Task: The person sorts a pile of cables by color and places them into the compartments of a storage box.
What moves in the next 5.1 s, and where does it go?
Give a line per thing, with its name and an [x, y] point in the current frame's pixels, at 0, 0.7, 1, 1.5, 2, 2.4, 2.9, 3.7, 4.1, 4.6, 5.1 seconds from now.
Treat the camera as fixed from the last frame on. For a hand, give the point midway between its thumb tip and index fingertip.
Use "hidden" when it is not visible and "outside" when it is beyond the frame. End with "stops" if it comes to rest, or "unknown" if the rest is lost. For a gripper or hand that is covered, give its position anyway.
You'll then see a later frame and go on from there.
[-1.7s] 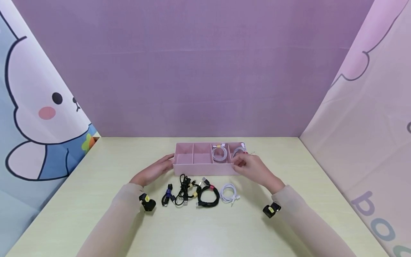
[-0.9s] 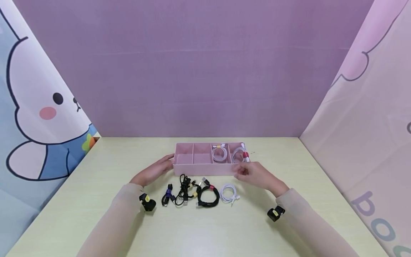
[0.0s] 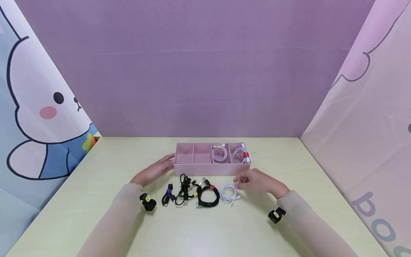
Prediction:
white coiled cable: [229, 193] [229, 193] [229, 193] [229, 193] [230, 193] [232, 191] [232, 190] [231, 189] [231, 187] [230, 183] [230, 179]
right hand: [235, 186] [232, 189] [231, 190] [231, 192] [231, 191] [232, 186] [232, 185] [231, 185] [232, 184] [232, 179] [231, 175]

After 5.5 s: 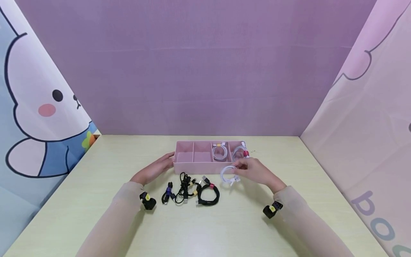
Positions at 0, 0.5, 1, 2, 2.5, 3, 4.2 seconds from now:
white coiled cable: [229, 175] [228, 170] [228, 166] [225, 159] [225, 155] [225, 152] [224, 149]
right hand: [230, 171] [231, 166] [230, 163] [227, 156] [227, 152] [227, 149] [226, 146]

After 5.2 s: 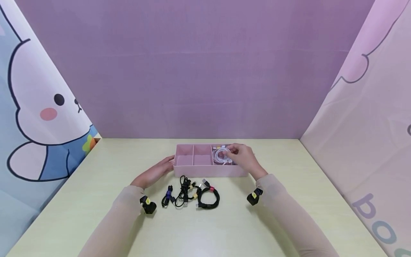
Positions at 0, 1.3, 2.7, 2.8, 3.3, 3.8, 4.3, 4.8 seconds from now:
right hand: [223, 152] [222, 154] [224, 166] [224, 168] [221, 174] [219, 182] [217, 186] [216, 189]

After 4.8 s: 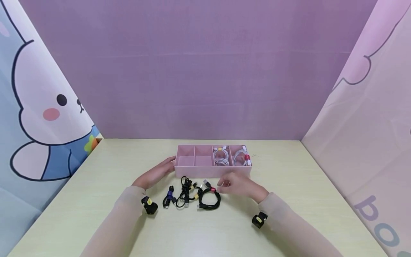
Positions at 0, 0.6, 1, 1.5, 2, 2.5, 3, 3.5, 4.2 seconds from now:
black coiled cable with red tie: [209, 198] [209, 198] [209, 198] [210, 197] [211, 196] [211, 196] [212, 194] [212, 190] [212, 183]
right hand: [217, 190] [213, 192] [213, 193] [213, 194] [213, 193] [212, 192] [213, 188] [212, 184] [213, 176]

